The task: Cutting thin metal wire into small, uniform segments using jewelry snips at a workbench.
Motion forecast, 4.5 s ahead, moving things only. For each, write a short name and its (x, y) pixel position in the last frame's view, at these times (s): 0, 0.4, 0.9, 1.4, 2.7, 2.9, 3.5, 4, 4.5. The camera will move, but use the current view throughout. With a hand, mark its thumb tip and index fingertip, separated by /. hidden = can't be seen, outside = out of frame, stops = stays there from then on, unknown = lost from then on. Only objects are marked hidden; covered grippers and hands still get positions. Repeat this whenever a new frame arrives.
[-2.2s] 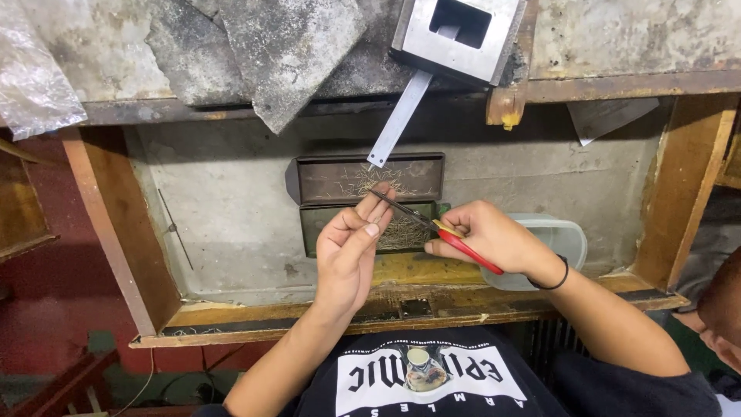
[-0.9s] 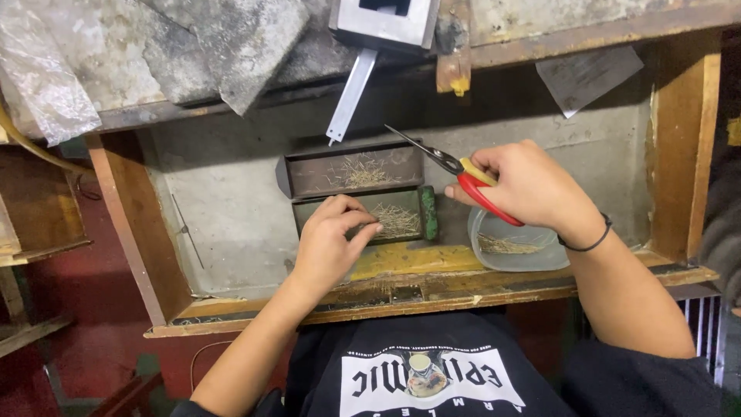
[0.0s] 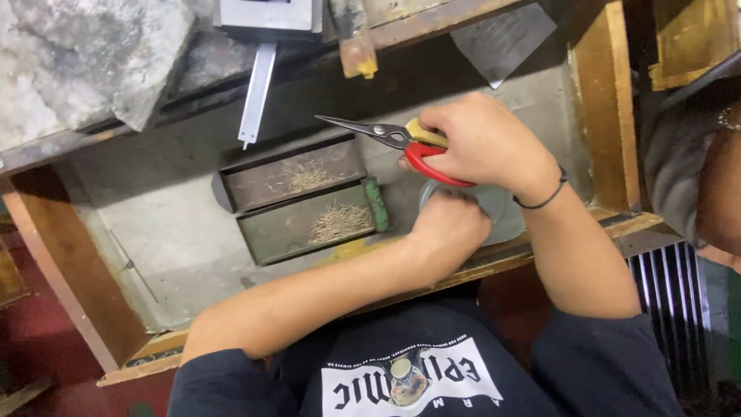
red and yellow handled snips: (408, 139) (408, 140) (415, 133) (494, 115) (443, 130) (421, 147) (326, 214) (319, 228) (325, 221)
clear plastic tub: (475, 208) (472, 211) (461, 198) (435, 163) stops
small bunch of thin wire pieces: hidden hidden hidden hidden (417, 169) (387, 183) (299, 187) stops
left hand: (462, 221)/(465, 229) (460, 216)/(463, 228) (454, 189)/(455, 195) (418, 163)/(435, 156) (410, 171)/(420, 171) (378, 184)/(389, 183) (293, 181)/(304, 178) (303, 191)/(315, 179) (299, 183)/(314, 172)
right hand: (415, 162)/(434, 146) (426, 163)/(431, 143) (435, 156)/(435, 136) (477, 145)/(544, 128) (443, 160)/(449, 139) (391, 178)/(402, 160) (296, 225)/(314, 198) (287, 212)/(300, 210) (295, 206)/(306, 204)

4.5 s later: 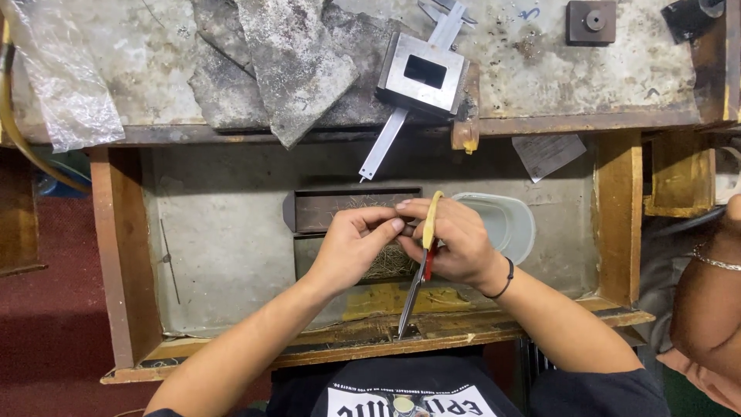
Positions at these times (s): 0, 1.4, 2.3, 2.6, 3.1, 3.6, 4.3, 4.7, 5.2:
red and yellow handled snips: (425, 255) (472, 220) (431, 256) (431, 257) (427, 258) (431, 254) (455, 205) (459, 205) (452, 208)
small bunch of thin wire pieces: (405, 222) (395, 202) (408, 225) stops
left hand: (402, 219)/(414, 212) (388, 204)/(395, 199) (406, 228)/(412, 220) (405, 229)/(409, 221) (403, 229)/(406, 223) (402, 228)/(405, 222) (403, 237)/(401, 235) (405, 231)/(404, 228) (406, 231)/(404, 228)
right hand: (398, 237)/(413, 237) (496, 242)/(490, 224) (402, 239)/(421, 240) (401, 238)/(419, 241) (400, 237)/(416, 243) (401, 236)/(418, 240) (411, 226)/(432, 215) (415, 214)/(436, 208) (407, 222)/(428, 213)

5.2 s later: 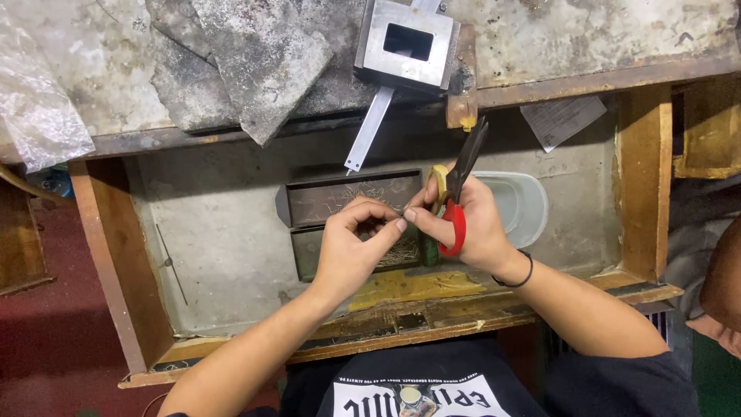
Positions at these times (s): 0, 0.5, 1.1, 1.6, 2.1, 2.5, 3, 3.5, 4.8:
red and yellow handled snips: (452, 197) (452, 191) (449, 199) (448, 198) (444, 205) (441, 203) (448, 196) (400, 176) (445, 185)
small bunch of thin wire pieces: (404, 217) (401, 214) (404, 217) (404, 216) (404, 217) (401, 218) (395, 224) (358, 205) (352, 180)
left hand: (403, 225)/(401, 221) (398, 220)/(395, 219) (401, 225)/(399, 221) (401, 223)/(399, 219) (400, 224)/(400, 219) (400, 227)/(398, 225) (389, 233)/(385, 232) (358, 214)/(357, 213) (352, 187)/(347, 195)
right hand: (404, 214)/(425, 203) (405, 211)/(425, 199) (406, 213)/(425, 202) (408, 211)/(426, 202) (409, 215)/(423, 204) (407, 216)/(421, 205) (400, 213)/(419, 204) (362, 197)/(377, 185) (412, 196)/(422, 181)

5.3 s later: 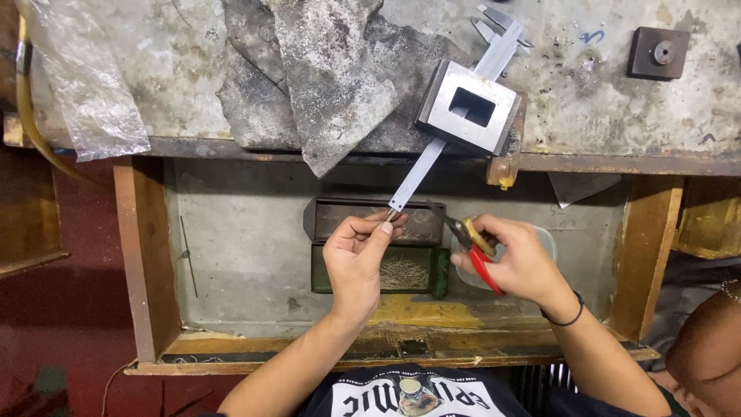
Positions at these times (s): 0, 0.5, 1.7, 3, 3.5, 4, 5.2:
red and yellow handled snips: (472, 244) (460, 255) (452, 252) (442, 284) (437, 282) (481, 277) (589, 282)
small bunch of thin wire pieces: (391, 217) (392, 217) (390, 219) (383, 252) (385, 259) (397, 279) hidden
left hand: (390, 225)/(387, 229) (390, 224)/(387, 228) (389, 226)/(384, 228) (385, 257)/(378, 262) (383, 266)/(380, 264) (396, 281)/(395, 279) (510, 255)/(524, 261)
right hand: (458, 259)/(472, 244) (452, 280)/(464, 267) (439, 274)/(456, 266) (428, 298)/(452, 306) (421, 295)/(438, 309) (461, 294)/(478, 291) (565, 299)/(580, 274)

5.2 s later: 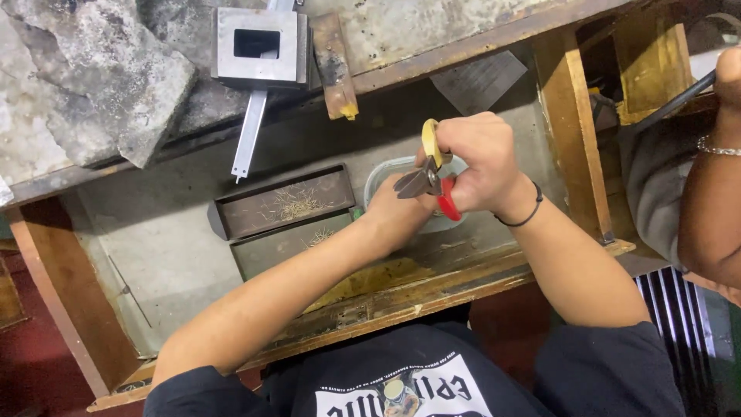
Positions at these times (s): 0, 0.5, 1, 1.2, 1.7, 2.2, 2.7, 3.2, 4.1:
red and yellow handled snips: (433, 174) (450, 161) (422, 167) (451, 142) (446, 140) (446, 136) (448, 135) (378, 196) (280, 249)
small bunch of thin wire pieces: hidden hidden hidden hidden hidden hidden hidden (351, 213) (267, 218)
left hand: (423, 188)/(437, 188) (422, 204)/(416, 202) (395, 197)/(404, 191) (412, 211)/(420, 212) (415, 211)/(418, 218) (414, 202)/(415, 208) (403, 205)/(407, 202) (342, 216)/(351, 208) (270, 216)/(282, 206)
right hand: (400, 199)/(433, 170) (415, 203)/(433, 154) (407, 178)/(435, 163) (423, 149)/(465, 141) (435, 144)/(461, 136) (445, 141)/(462, 133) (444, 142)/(463, 131) (354, 216)/(381, 194) (250, 248)/(272, 235)

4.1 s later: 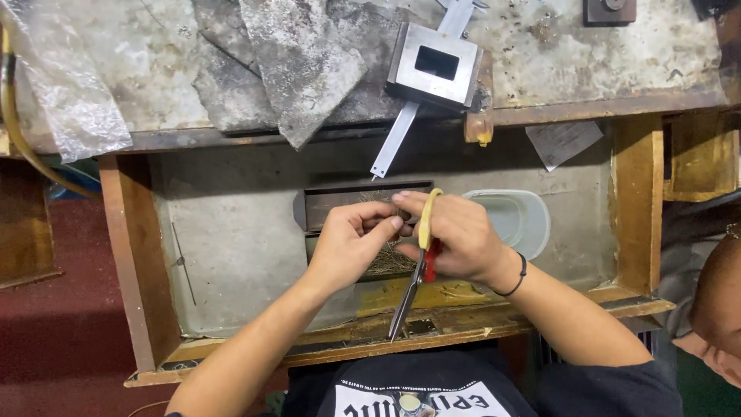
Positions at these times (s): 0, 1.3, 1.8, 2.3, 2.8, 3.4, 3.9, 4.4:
red and yellow handled snips: (423, 251) (422, 252) (422, 248) (415, 254) (419, 254) (421, 253) (450, 216) (458, 203)
left hand: (401, 219)/(410, 211) (399, 217)/(409, 206) (395, 216)/(410, 205) (397, 222)/(414, 214) (397, 223)/(400, 213) (398, 223)/(400, 212) (402, 226)/(406, 218) (407, 231)/(410, 226)
right hand: (391, 245)/(415, 237) (395, 233)/(409, 235) (394, 232)/(408, 232) (390, 230)/(405, 237) (396, 232)/(412, 233) (397, 230)/(413, 232) (410, 221)/(427, 217) (416, 211)/(433, 206)

